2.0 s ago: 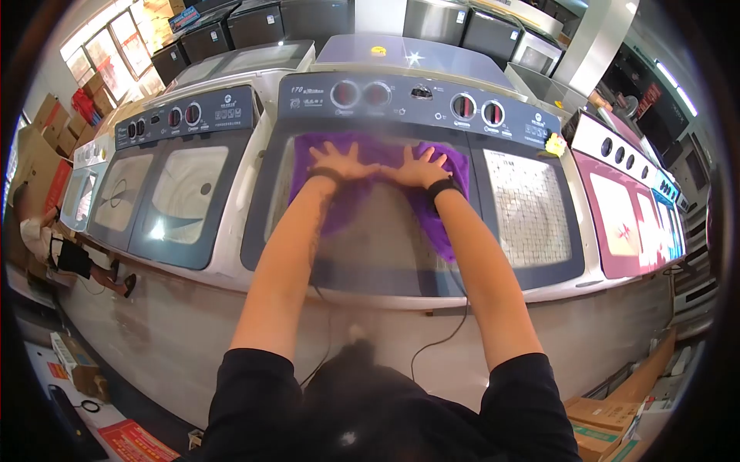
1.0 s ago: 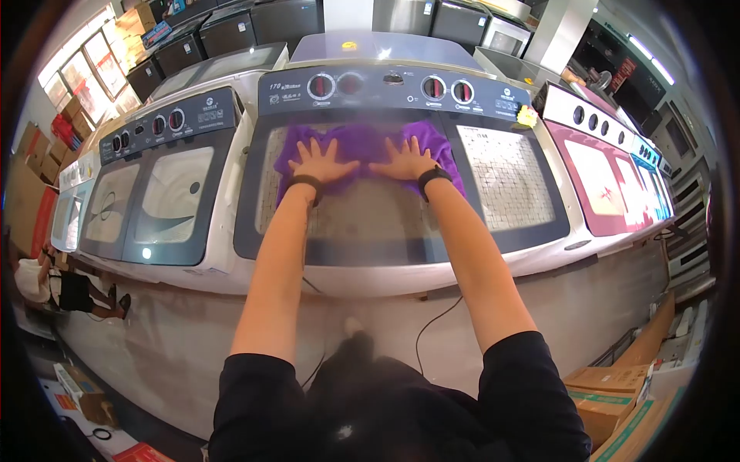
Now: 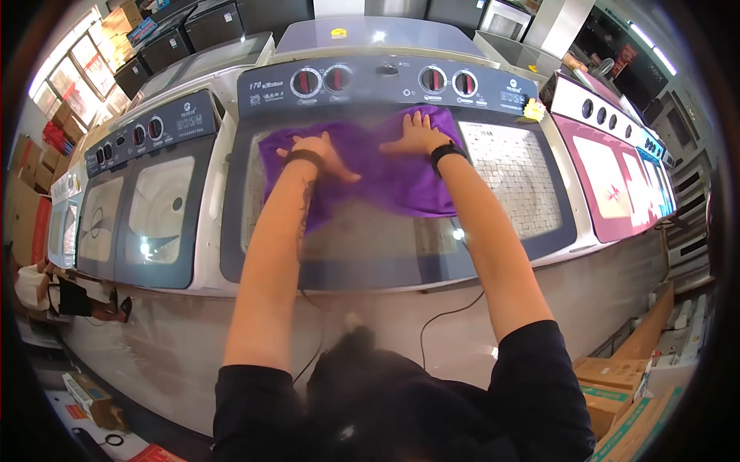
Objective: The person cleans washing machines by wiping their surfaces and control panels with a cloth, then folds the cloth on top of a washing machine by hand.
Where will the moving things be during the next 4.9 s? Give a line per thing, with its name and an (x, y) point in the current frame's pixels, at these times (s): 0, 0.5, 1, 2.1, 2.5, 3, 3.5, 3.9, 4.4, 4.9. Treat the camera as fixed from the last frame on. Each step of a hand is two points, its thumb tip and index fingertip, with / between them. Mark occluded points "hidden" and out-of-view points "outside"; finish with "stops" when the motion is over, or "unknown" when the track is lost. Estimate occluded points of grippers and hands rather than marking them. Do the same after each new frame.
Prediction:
purple cloth: (364, 162) (350, 147) (368, 136) (351, 129) (358, 126) (353, 131) (361, 126) (364, 130) (356, 129) (350, 130)
left hand: (356, 182)/(320, 136) (352, 155)/(319, 115) (353, 149)/(323, 112) (351, 147)/(323, 108) (355, 141)/(322, 110) (348, 146)/(322, 115) (347, 146)/(322, 113) unknown
right hand: (382, 152)/(409, 115) (342, 134)/(341, 115) (397, 117)/(423, 103) (350, 107)/(360, 79) (362, 123)/(377, 102) (374, 110)/(398, 81) (379, 111)/(400, 84) (384, 130)/(401, 109) (376, 110)/(395, 84) (380, 104)/(393, 82)

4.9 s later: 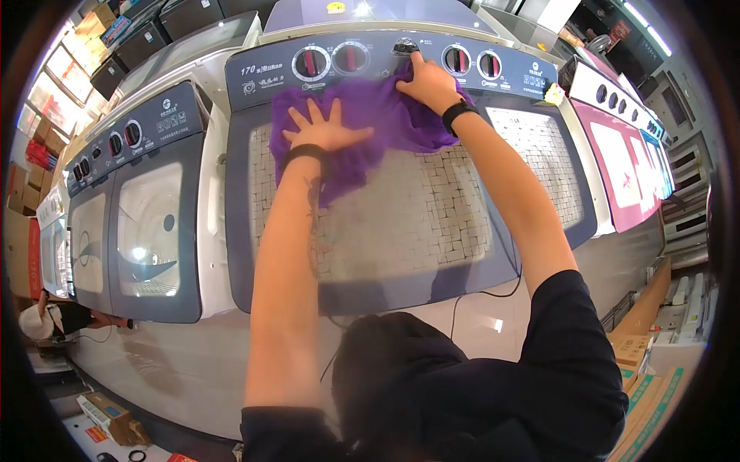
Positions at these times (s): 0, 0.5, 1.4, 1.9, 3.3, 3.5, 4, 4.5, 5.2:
purple cloth: (368, 118) (372, 117) (369, 112) (378, 116) (378, 112) (376, 112) (378, 126) (415, 228) (420, 299)
right hand: (401, 88)/(413, 62) (401, 88)/(408, 58) (401, 86)/(399, 52) (399, 88)/(398, 61) (400, 86)/(417, 59) (401, 83)/(417, 59) (395, 119)/(406, 94) (436, 228)/(453, 188) (462, 304)/(475, 257)

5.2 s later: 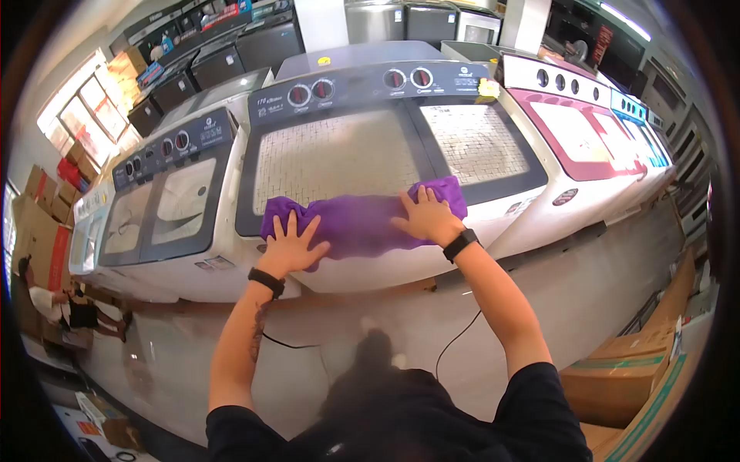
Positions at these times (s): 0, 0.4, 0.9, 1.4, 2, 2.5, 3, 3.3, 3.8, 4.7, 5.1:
purple cloth: (361, 223) (346, 200) (325, 155) (318, 147) (331, 200) (337, 205) (322, 174) (316, 154) (312, 147) (312, 134) (314, 130)
left hand: (328, 247)/(314, 216) (309, 190)/(300, 171) (295, 140)/(282, 128) (294, 135)/(281, 123) unknown
right hand: (393, 223)/(405, 193) (374, 184)/(386, 157) (340, 131)/(357, 109) (342, 132)/(356, 114) (362, 202)/(373, 174) (379, 197)/(398, 165) (345, 160)/(369, 132) unknown

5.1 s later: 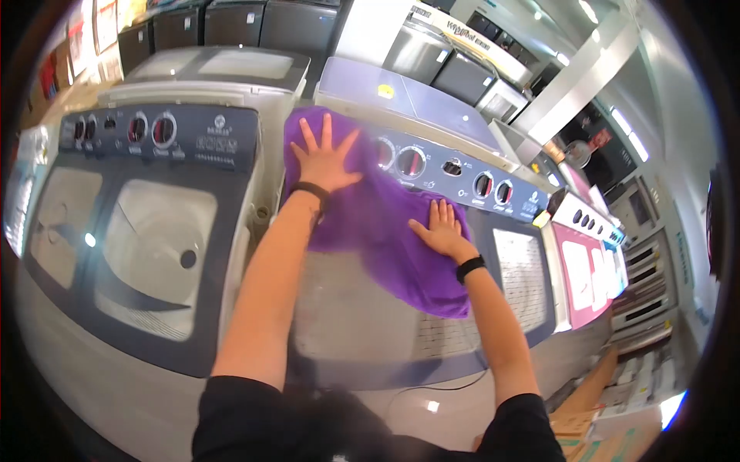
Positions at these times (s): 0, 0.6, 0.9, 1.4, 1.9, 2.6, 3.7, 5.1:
purple cloth: (379, 214) (378, 250) (383, 311) (376, 345) (377, 310) (364, 244) (361, 234) (377, 216)
left hand: (359, 181)/(354, 132) (358, 236)/(343, 205) (357, 303)/(335, 262) (354, 343)/(317, 293) (365, 286)/(327, 221) (355, 229)/(332, 176) (335, 233)/(323, 190) (342, 227)/(323, 178)
right hand: (410, 224)/(436, 202) (409, 269)/(431, 242) (415, 328)/(436, 295) (403, 359)/(429, 330) (407, 293)/(432, 252) (398, 209)/(425, 182) (408, 237)/(415, 225) (415, 175)/(438, 146)

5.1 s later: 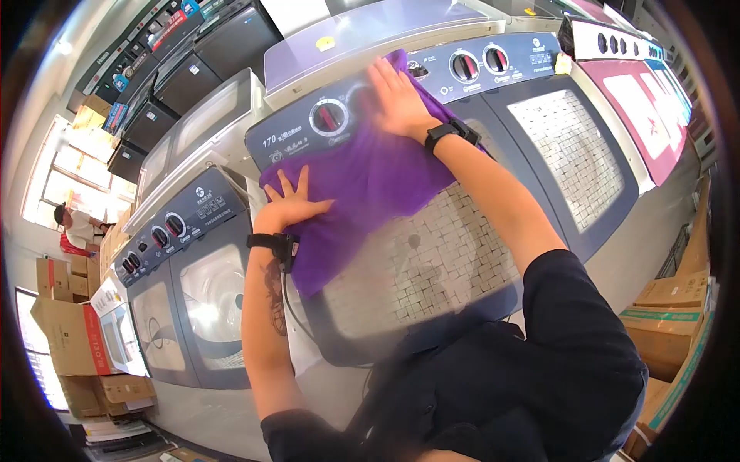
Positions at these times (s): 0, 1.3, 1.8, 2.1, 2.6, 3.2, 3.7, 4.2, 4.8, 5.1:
purple cloth: (364, 173) (397, 162) (371, 168) (359, 171) (361, 177) (361, 179) (361, 180) (361, 179) (392, 182) (434, 179)
left hand: (335, 205)/(302, 171) (373, 157)/(376, 151) (339, 141)/(341, 134) (326, 132)/(319, 119) (328, 135)/(322, 118) (328, 137)/(322, 118) (328, 139)/(323, 120) (326, 136)/(322, 118) (341, 145)/(340, 144) (382, 155)/(367, 149)
right hand: (377, 110)/(374, 68) (379, 93)/(378, 71) (362, 101)/(361, 90) (351, 110)/(346, 101) (346, 124)/(341, 119) (346, 128)/(341, 122) (351, 131)/(346, 124) (350, 132)/(341, 124) (410, 154)/(401, 139) (498, 167)/(491, 143)

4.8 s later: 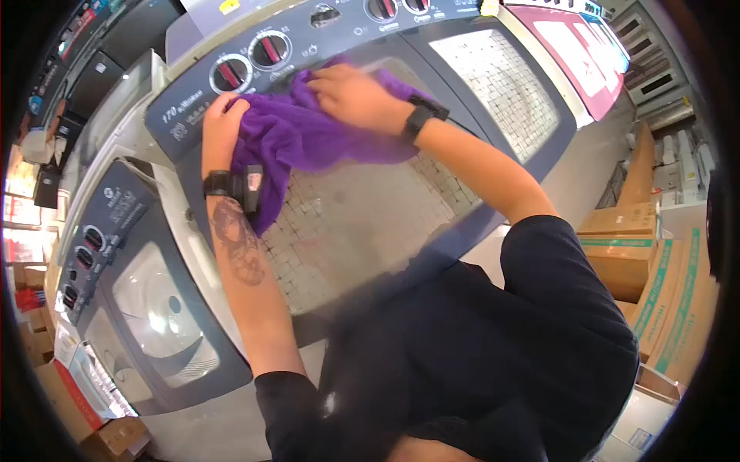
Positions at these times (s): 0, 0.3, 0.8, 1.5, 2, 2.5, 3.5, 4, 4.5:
purple cloth: (306, 133) (353, 122) (373, 178) (383, 142) (382, 140) (372, 157) (404, 202) (347, 268) (340, 269)
left hand: (246, 102)/(245, 102) (293, 104)/(275, 102) (352, 125)/(334, 113) (324, 99)/(311, 102) (320, 106)/(311, 111) (302, 92)/(301, 108) (314, 250)/(314, 209) (290, 338)/(260, 322) (293, 324)/(254, 301)
right hand: (324, 98)/(312, 85) (425, 102)/(414, 79) (436, 231)/(433, 190) (414, 86)/(399, 76) (478, 159)/(483, 130) (407, 225)/(409, 194) (484, 203)/(487, 170) (419, 251)/(406, 208) (439, 249)/(411, 215)

